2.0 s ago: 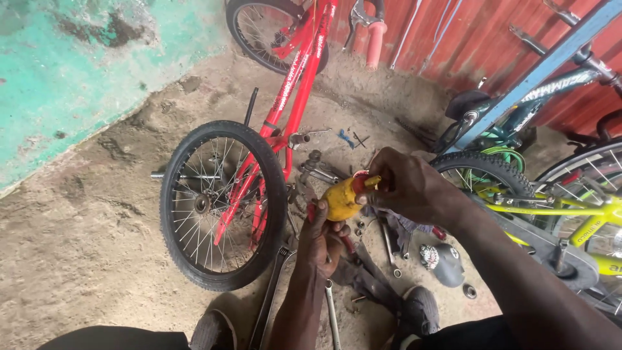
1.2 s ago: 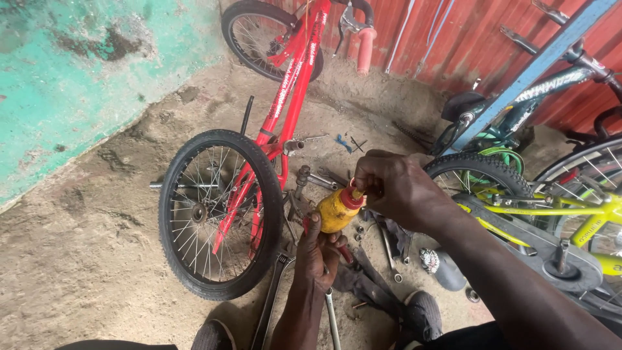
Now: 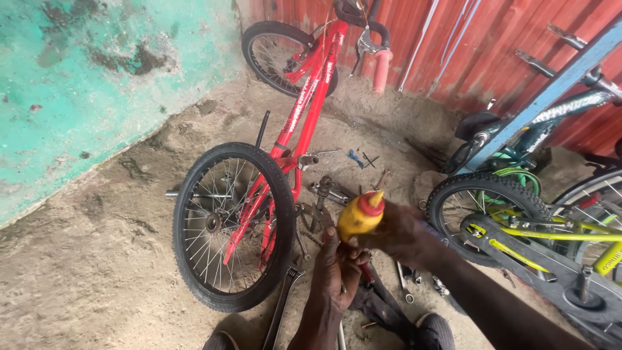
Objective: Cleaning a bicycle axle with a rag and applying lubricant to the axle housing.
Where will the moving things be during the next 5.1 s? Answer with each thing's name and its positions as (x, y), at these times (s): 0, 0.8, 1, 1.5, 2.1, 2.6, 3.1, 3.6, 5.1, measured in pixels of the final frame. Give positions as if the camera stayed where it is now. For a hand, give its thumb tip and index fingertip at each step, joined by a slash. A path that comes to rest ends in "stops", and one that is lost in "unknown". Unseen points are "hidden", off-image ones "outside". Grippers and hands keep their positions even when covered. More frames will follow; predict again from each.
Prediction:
yellow squeeze bottle with red cap: (360, 218) (405, 155) (409, 143) (412, 151) (408, 156) stops
red-handled pliers: (326, 228) (324, 231) (319, 221) (319, 208) (326, 211) stops
metal bicycle axle: (321, 202) (316, 193) (311, 186) (317, 170) (328, 176) stops
left hand: (329, 229)/(352, 228) (343, 229)/(345, 227) (331, 225)/(328, 230) (321, 224)/(313, 216) (328, 227)/(322, 220) (329, 227)/(321, 218) (330, 228)/(323, 218) stops
right hand: (355, 243)/(350, 223) (409, 181)/(419, 150) (423, 142)/(410, 130) (417, 142)/(413, 136) (403, 151)/(414, 145) (400, 153)/(415, 148) stops

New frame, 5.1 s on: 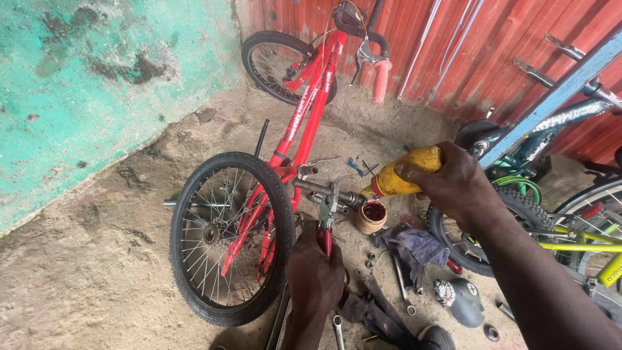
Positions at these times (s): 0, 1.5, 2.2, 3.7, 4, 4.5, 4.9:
yellow squeeze bottle with red cap: (405, 172) (406, 168) (411, 166) (407, 165) (407, 165) (412, 160) (428, 141)
red-handled pliers: (327, 229) (314, 228) (306, 228) (317, 234) (318, 235) (317, 230) (317, 226)
metal bicycle axle: (327, 191) (314, 194) (306, 195) (319, 200) (320, 201) (318, 197) (318, 191)
left hand: (330, 244)/(326, 236) (324, 238)/(326, 242) (325, 238)/(327, 232) (332, 240)/(341, 236) (333, 242)/(341, 236) (333, 242)/(337, 240) (326, 240)/(325, 239)
right hand: (399, 167)/(416, 165) (407, 156)/(411, 154) (414, 151)/(407, 149) (409, 152)/(407, 151) (410, 152)/(407, 150) (418, 146)/(414, 148) (440, 133)/(435, 129)

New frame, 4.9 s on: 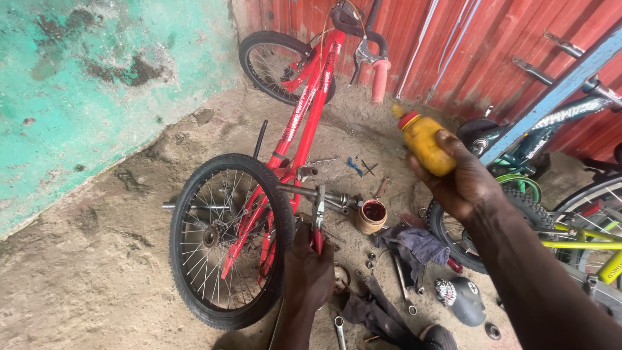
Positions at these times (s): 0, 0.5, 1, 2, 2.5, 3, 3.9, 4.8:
yellow squeeze bottle with red cap: (427, 143) (391, 213) (358, 249) stops
red-handled pliers: (317, 229) (313, 242) (318, 260) (310, 252) (318, 245) (316, 249) (307, 231) (302, 239)
metal bicycle axle: (317, 194) (314, 209) (321, 235) (313, 226) (320, 218) (303, 218) (305, 202) (303, 207)
long silver combination wrench: (340, 336) (340, 336) (340, 336) (338, 332) hidden hidden (350, 190) (355, 203)
left hand: (325, 244)/(325, 242) (318, 254)/(313, 253) (322, 271)/(318, 261) (316, 264)/(316, 265) (321, 263)/(321, 256) (313, 250)/(328, 244) (330, 246)/(330, 248) (325, 256)/(319, 257)
right hand: (439, 135)/(433, 131) (390, 228)/(385, 223) (343, 256)/(357, 245) (333, 321)/(350, 314) unknown

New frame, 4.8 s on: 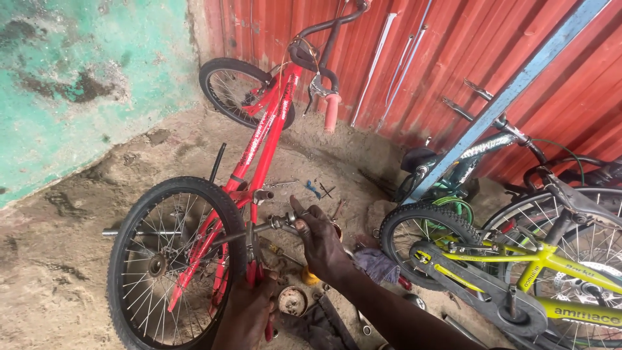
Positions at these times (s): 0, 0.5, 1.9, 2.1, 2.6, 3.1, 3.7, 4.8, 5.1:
red-handled pliers: (254, 262) (248, 252) (257, 251) (236, 256) (281, 261) (266, 262) (276, 266) (272, 256) (270, 261)
metal bicycle axle: (255, 229) (245, 225) (252, 217) (232, 226) (282, 228) (265, 229) (277, 234) (273, 221) (271, 225)
long silver combination wrench: (307, 225) (307, 225) (319, 228) (302, 271) (336, 203) (320, 277) (349, 207) (322, 239) (323, 250)
left hand: (276, 278)/(271, 280) (271, 271)/(263, 265) (283, 264)/(280, 260) (258, 266)/(261, 268) (301, 278)/(301, 279) (286, 276)/(286, 281) (284, 284)/(289, 286) (286, 274)/(288, 275) (286, 276)/(289, 276)
right hand: (299, 222)/(294, 197) (307, 229)/(306, 238) (341, 257)/(341, 250) (310, 272)/(310, 318) (365, 180)/(334, 196) (313, 260)/(305, 261) (348, 183)/(335, 204) (353, 198)/(308, 255) (334, 213)/(317, 270)

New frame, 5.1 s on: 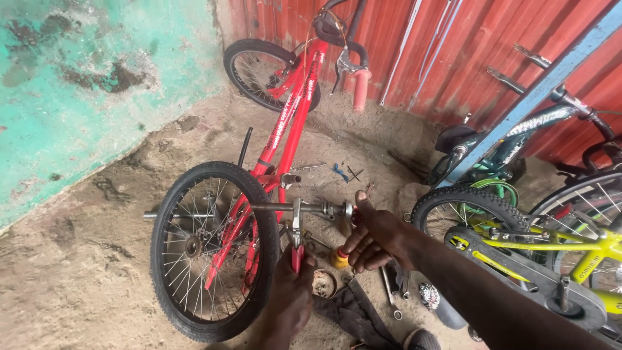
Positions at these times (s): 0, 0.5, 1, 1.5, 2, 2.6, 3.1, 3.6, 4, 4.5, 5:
red-handled pliers: (296, 243) (318, 260) (266, 248) (291, 245) (313, 253) (312, 261) (316, 251) (320, 248) (280, 251) (273, 254) (299, 262)
metal bicycle axle: (297, 207) (321, 223) (258, 219) (285, 211) (313, 217) (312, 224) (316, 215) (319, 213) (281, 217) (278, 223) (301, 226)
long silver combination wrench: (351, 233) (377, 224) (317, 234) (346, 237) (368, 225) (383, 148) (392, 165) (388, 173) (369, 207) (346, 241) (365, 230)
left hand: (313, 257)/(316, 258) (325, 269)/(329, 266) (284, 258)/(289, 257) (305, 257)/(311, 261) (325, 264)/(326, 269) (324, 271)/(329, 275) (324, 260)/(335, 269) (321, 262)/(336, 267) (293, 258)/(293, 257) (277, 260)/(276, 254) (317, 274)/(317, 277)
right hand: (362, 195)/(344, 253) (368, 207)/(369, 206) (349, 257)/(314, 267) (351, 224)/(356, 291) (362, 218)/(358, 233) (377, 148)/(372, 181) (390, 156)/(376, 185) (378, 179)/(366, 198) (390, 169)/(338, 212) (356, 259)/(346, 263) (369, 215)/(354, 217)

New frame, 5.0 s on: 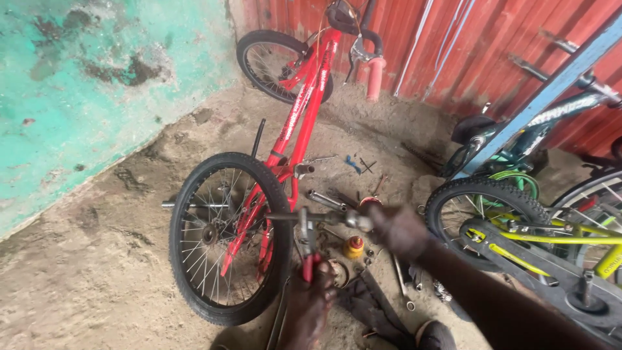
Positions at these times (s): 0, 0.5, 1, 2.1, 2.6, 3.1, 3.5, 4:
red-handled pliers: (308, 252) (316, 252) (323, 253) (282, 236) (315, 252) (308, 260) (284, 248) (305, 275)
metal bicycle axle: (310, 217) (317, 217) (330, 218) (279, 201) (315, 215) (310, 227) (282, 218) (304, 251)
long silver combination wrench: (374, 221) (391, 182) (419, 165) (347, 223) (386, 209) (378, 163) (353, 216) (339, 245)
left hand: (326, 264)/(327, 267) (336, 262)/(339, 272) (327, 264)/(333, 262) (306, 249)/(303, 245) (321, 256)/(328, 254) (318, 258)/(325, 258) (299, 248)/(302, 250) (307, 272)/(306, 271)
right hand: (378, 205)/(364, 208) (400, 172)/(436, 137) (441, 114)/(420, 142) (354, 246)/(355, 221) (370, 221)/(375, 199) (387, 168)/(383, 177) (357, 256)/(356, 259) (344, 275)/(346, 273)

